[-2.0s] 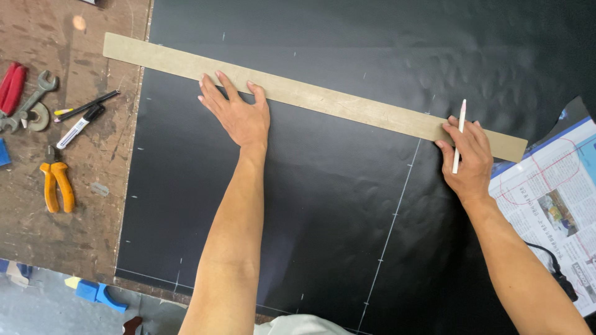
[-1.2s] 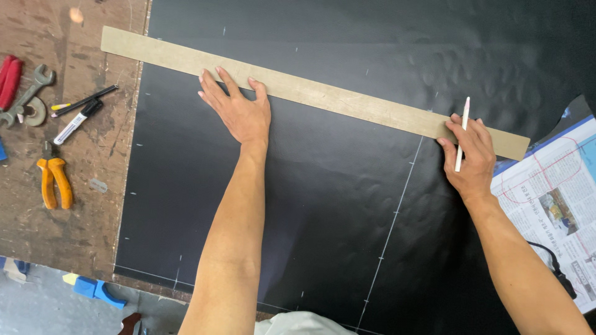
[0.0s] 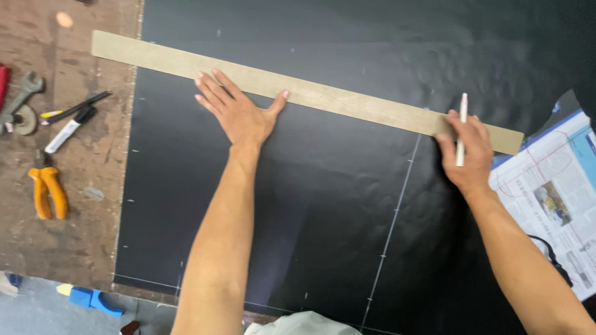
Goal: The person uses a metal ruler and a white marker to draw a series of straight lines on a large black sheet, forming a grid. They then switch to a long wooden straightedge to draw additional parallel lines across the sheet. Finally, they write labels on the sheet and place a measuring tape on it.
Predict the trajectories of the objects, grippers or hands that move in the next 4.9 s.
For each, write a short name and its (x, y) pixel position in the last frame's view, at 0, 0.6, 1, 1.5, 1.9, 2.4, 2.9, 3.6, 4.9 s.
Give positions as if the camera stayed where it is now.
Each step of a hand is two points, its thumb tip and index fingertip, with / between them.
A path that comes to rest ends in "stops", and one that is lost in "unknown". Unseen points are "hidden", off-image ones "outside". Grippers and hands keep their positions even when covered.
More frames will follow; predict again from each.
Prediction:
long tan straightedge: (307, 93) (298, 91) (273, 83) (281, 85) (291, 89) (303, 91) (326, 108) (248, 161) (257, 177)
white marking pencil: (462, 129) (349, 77) (268, 50) (234, 39) (482, 115) (449, 102) (492, 183) (253, 296) (239, 317)
left hand: (288, 93)/(212, 72) (292, 91)/(215, 73) (296, 92)/(220, 73) (295, 94)/(222, 74) (291, 90)/(215, 72) (270, 82)/(207, 67) (253, 74)/(205, 61) (269, 161)/(259, 99) (264, 178)/(268, 100)
right hand: (448, 133)/(455, 116) (343, 78)/(338, 75) (258, 52)/(254, 51) (225, 42)/(228, 46) (467, 117)/(469, 108) (416, 129)/(429, 103) (446, 198)/(455, 197) (219, 298)/(244, 290) (218, 307)/(236, 302)

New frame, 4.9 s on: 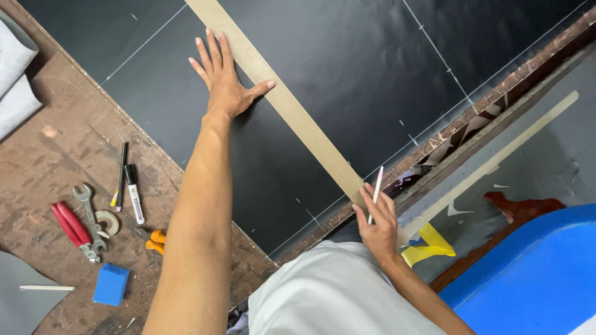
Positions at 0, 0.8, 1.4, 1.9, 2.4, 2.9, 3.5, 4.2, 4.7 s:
long tan straightedge: (274, 89) (275, 90) (277, 92) (276, 93) (278, 95) (282, 97) (276, 81) (282, 90) (291, 86)
white marking pencil: (375, 195) (374, 195) (373, 195) (374, 195) (374, 194) (351, 147) (262, 38) (400, 207) (398, 176)
left hand: (279, 87)/(217, 29) (280, 90)/(218, 29) (280, 90)/(218, 30) (278, 90)/(217, 30) (282, 101)/(217, 31) (284, 101)/(221, 33) (287, 102)/(230, 35) (287, 102)/(229, 35) (292, 88)/(253, 49)
right hand: (355, 207)/(362, 188) (356, 207)/(360, 189) (355, 207)/(358, 190) (355, 206)/(359, 189) (356, 207)/(360, 189) (362, 166)/(356, 143) (282, 46)/(263, 35) (413, 224)/(396, 200) (381, 210)/(390, 181)

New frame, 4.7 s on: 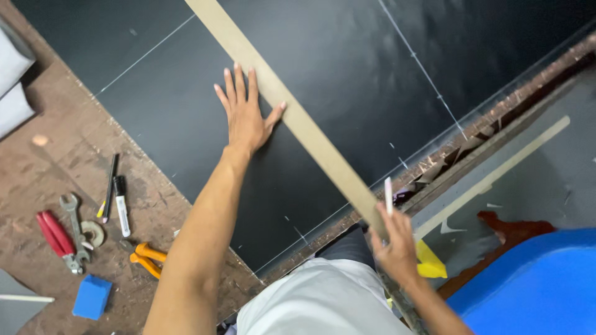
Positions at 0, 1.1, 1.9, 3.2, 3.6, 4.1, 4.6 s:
long tan straightedge: (285, 104) (324, 78) (328, 80) stops
white marking pencil: (388, 197) (414, 175) stops
left hand: (286, 106)/(249, 67) (322, 83)/(280, 23) (326, 86)/(282, 22) (327, 85)/(284, 20) (327, 86)/(283, 21) stops
right hand: (371, 231)/(380, 202) (393, 192)/(405, 166) stops

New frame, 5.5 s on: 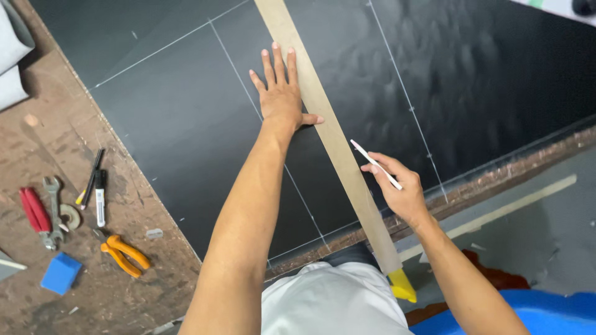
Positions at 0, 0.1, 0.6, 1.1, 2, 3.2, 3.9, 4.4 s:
long tan straightedge: (321, 114) (321, 114) (323, 111) (323, 110) (208, 155) (204, 158) stops
white marking pencil: (376, 165) (376, 164) outside (405, 240) (288, 266) (281, 268) stops
left hand: (323, 126)/(286, 50) (323, 127)/(287, 51) (325, 127)/(292, 50) (324, 124)/(291, 47) (219, 165)/(176, 94) (213, 170)/(169, 97) stops
right hand: (374, 169)/(371, 154) (373, 166)/(370, 153) outside (400, 238)/(395, 219) (268, 283)/(279, 259) (266, 283)/(271, 262) stops

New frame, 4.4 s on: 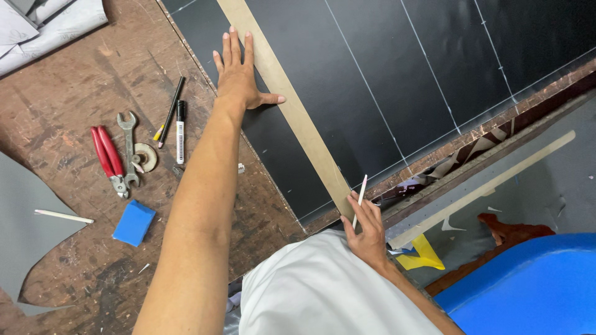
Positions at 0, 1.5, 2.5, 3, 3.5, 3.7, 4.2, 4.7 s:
long tan straightedge: (281, 91) (281, 91) (285, 90) (288, 90) (295, 98) (313, 86) (445, 79) outside
white marking pencil: (359, 202) (361, 201) (311, 102) (290, 70) (405, 207) (405, 199) outside outside
left hand: (287, 108)/(246, 28) (287, 107)/(245, 30) (289, 108)/(246, 32) (290, 107)/(249, 32) (302, 114)/(260, 48) (336, 128)/(292, 74) (357, 53)/(336, 49) (303, 50)/(299, 51)
right hand: (343, 221)/(350, 196) (344, 221)/(350, 196) (328, 118)/(310, 94) (308, 84)/(293, 69) (401, 221)/(394, 213) (405, 207)/(402, 205) (577, 101)/(577, 102) outside

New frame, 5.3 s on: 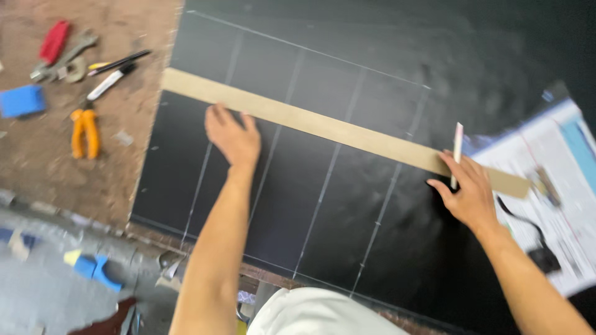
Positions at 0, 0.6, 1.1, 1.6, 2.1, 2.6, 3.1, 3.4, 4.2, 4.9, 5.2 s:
long tan straightedge: (345, 133) (338, 127) (343, 127) (342, 127) (341, 126) (335, 124) (340, 126) (340, 127) (323, 119) (241, 90) (329, 121)
white marking pencil: (456, 155) (451, 152) (451, 150) (451, 151) (451, 150) (450, 150) (453, 148) (425, 127) (322, 93) (202, 50) (349, 95)
left hand: (245, 109)/(216, 97) (247, 104)/(221, 90) (247, 104)/(223, 90) (248, 103)/(223, 89) (248, 103)/(222, 91) (252, 102)/(221, 89) (287, 115)/(221, 90) (291, 115)/(225, 90) (296, 115)/(229, 91) (283, 113)/(237, 91) (297, 116)/(232, 90)
right hand: (432, 182)/(445, 156) (428, 169)/(438, 151) (429, 166)/(436, 149) (428, 166)/(435, 150) (428, 165)/(435, 150) (428, 164)/(435, 149) (426, 164)/(439, 145) (412, 131)/(414, 119) (323, 86)/(317, 89) (194, 41)/(196, 49) (342, 90)/(344, 99)

